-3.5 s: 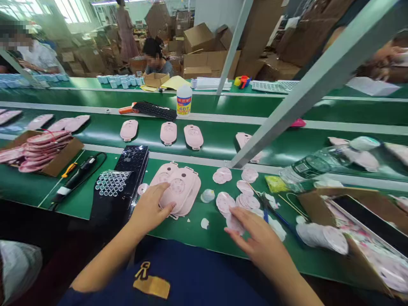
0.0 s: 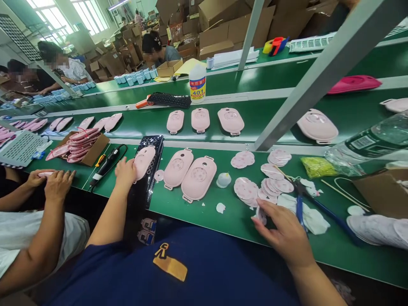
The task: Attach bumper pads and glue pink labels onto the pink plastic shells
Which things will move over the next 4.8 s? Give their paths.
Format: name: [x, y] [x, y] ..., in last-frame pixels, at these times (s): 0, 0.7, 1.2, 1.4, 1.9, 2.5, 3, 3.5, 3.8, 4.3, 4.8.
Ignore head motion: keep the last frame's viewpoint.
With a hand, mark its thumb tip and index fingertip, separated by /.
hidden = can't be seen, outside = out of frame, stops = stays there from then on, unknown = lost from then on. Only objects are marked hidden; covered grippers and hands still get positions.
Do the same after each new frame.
pink plastic shell: [178, 168] [181, 164] [182, 163] [181, 161] [145, 110] [164, 118] stops
pink plastic shell: [199, 178] [199, 178] [199, 178] [199, 178] [199, 178] [199, 178] [204, 172] [179, 139] [182, 134] [185, 123] [185, 123]
small translucent glue bottle: [223, 180] [223, 180] [223, 180] [223, 180] [223, 180] [223, 180] [223, 180] [223, 180] [223, 180] [223, 180] [210, 176]
bunch of round pink labels: [261, 215] [259, 212] [261, 210] [262, 209] [264, 206] [262, 204] [264, 208] [266, 209] [266, 207] [275, 203] [241, 191]
left hand: [138, 163]/[136, 157] [181, 178]/[176, 157] [183, 184]/[177, 158] [180, 183]/[177, 158] [152, 123]/[147, 119] [180, 132]/[179, 121] [203, 194]/[197, 167] [182, 156]/[171, 133] unknown

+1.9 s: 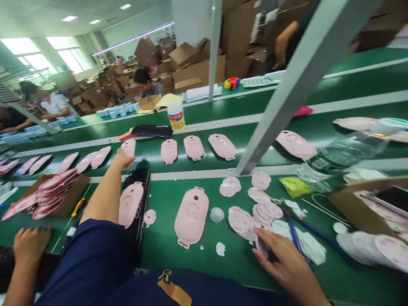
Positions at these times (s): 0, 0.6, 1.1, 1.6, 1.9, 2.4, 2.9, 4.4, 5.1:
pink plastic shell: [128, 149] [148, 158] stops
pink plastic shell: [191, 216] [191, 216] [196, 208] [166, 176] [167, 170] [170, 161] stops
pink plastic shell: [130, 204] [130, 204] [130, 204] [130, 204] [130, 204] [130, 204] [130, 204] [127, 202] [218, 228]
small translucent glue bottle: [217, 214] [217, 214] [217, 214] [217, 214] [217, 214] [217, 214] [202, 212] [177, 205] [177, 205]
bunch of round pink labels: [262, 245] [259, 242] [263, 248] [265, 250] [264, 246] [271, 243] [236, 225] hidden hidden
left hand: [136, 158]/[132, 155] [166, 167]/[163, 155] [198, 234]/[188, 201] [170, 192]/[157, 169] unknown
right hand: [256, 247]/[253, 232] [254, 242]/[251, 227] [256, 249]/[254, 232] [261, 252]/[257, 236] [257, 247]/[255, 232] [260, 244]/[264, 225] [239, 237]/[230, 215] [237, 255]/[229, 241] [217, 228]/[222, 212]

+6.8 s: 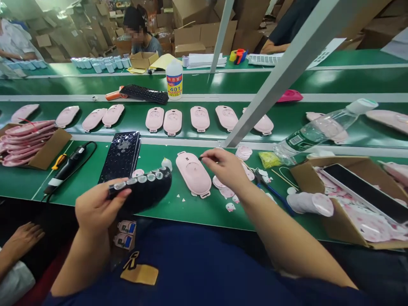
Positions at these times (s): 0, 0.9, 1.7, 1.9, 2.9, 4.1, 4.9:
black sheet of bumper pads: [143, 189] [128, 169] [128, 170] stops
left hand: [125, 187]/[122, 180] [116, 161]/[111, 159] stops
right hand: [202, 163]/[200, 165] [189, 162]/[192, 151] [188, 164]/[190, 155] [188, 155]/[192, 151] [184, 175]/[190, 159] [201, 170]/[197, 169] [205, 172]/[197, 172]

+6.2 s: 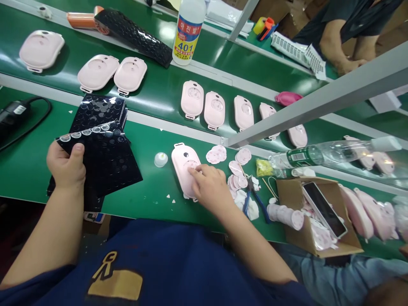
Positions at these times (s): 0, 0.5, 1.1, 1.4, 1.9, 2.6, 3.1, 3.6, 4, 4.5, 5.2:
pink plastic shell: [187, 171] [187, 171] [187, 171] [187, 171] [187, 171] [187, 171] [187, 171] [188, 168] [190, 138] [197, 97] [214, 89]
black sheet of bumper pads: [104, 158] [105, 162] [105, 162] [104, 161] [105, 161] [105, 160] [105, 160] [107, 161] [104, 160] [61, 163] [79, 145]
round pink patterned label: [192, 169] [193, 169] [194, 169] [194, 167] [193, 170] [191, 168] [192, 168] [190, 168] [194, 136] [200, 123] [216, 86]
left hand: [84, 145]/[74, 138] [85, 145]/[76, 139] [84, 145]/[75, 139] [84, 145]/[75, 139] [83, 145]/[74, 139] [83, 145]/[74, 139] [83, 146]/[74, 139] [84, 144]/[76, 138] [79, 153]/[69, 137] [50, 174]/[4, 152] [16, 116]/[18, 114]
right hand: [196, 179]/[188, 171] [205, 171]/[194, 167] [199, 172]/[199, 169] [202, 165]/[200, 163] [203, 177]/[195, 172] [196, 171]/[189, 168] [196, 169]/[193, 170] [181, 187]/[190, 161] [188, 154]/[195, 130] [194, 110]/[208, 93] [152, 107]/[150, 84]

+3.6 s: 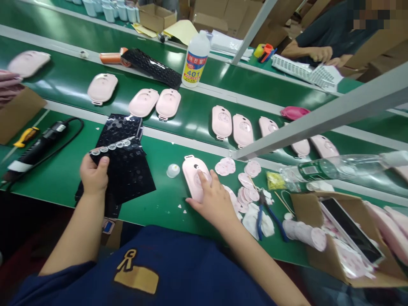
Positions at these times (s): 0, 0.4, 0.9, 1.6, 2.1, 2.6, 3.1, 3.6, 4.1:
pink plastic shell: [198, 178] [199, 151] [205, 115] [221, 112] stops
black sheet of bumper pads: [124, 171] [124, 169] [97, 171] [111, 157] [121, 119] [143, 165] [156, 146] [153, 125] [142, 114]
small translucent glue bottle: [173, 171] [173, 171] [173, 171] [173, 171] [173, 171] [173, 171] [173, 171] [173, 171] [198, 158]
round pink patterned label: [200, 178] [203, 149] [208, 138] [222, 110] stops
left hand: [108, 156]/[101, 150] [106, 163]/[98, 149] [88, 179]/[63, 161] [73, 135]/[72, 133] [103, 146]/[9, 39] [124, 166]/[105, 122] [109, 155]/[123, 148] [143, 116]/[131, 100] [133, 104]/[134, 96]
right hand: [191, 197]/[200, 172] [198, 166]/[204, 144] [202, 125]/[215, 110] [168, 126]/[167, 108] [158, 128]/[153, 111] [167, 158]/[165, 126] [188, 158]/[184, 149] [192, 133]/[202, 109] [199, 164]/[200, 151]

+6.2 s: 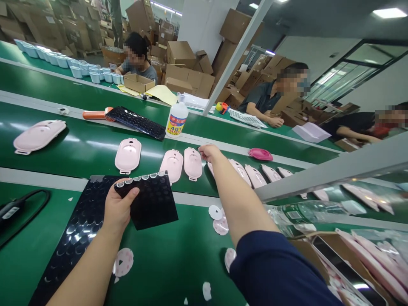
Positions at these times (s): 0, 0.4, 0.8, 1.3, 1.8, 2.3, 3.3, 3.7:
black sheet of bumper pads: [149, 200] [149, 198] [149, 200] [149, 199] [149, 198] [148, 199] [149, 206] [160, 208]
left hand: [139, 188]/[127, 182] [140, 186]/[128, 182] [141, 185]/[128, 182] [142, 184]/[129, 181] [143, 185]/[129, 182] [141, 185]/[128, 182] [139, 189]/[127, 181] [150, 209]/[136, 180]

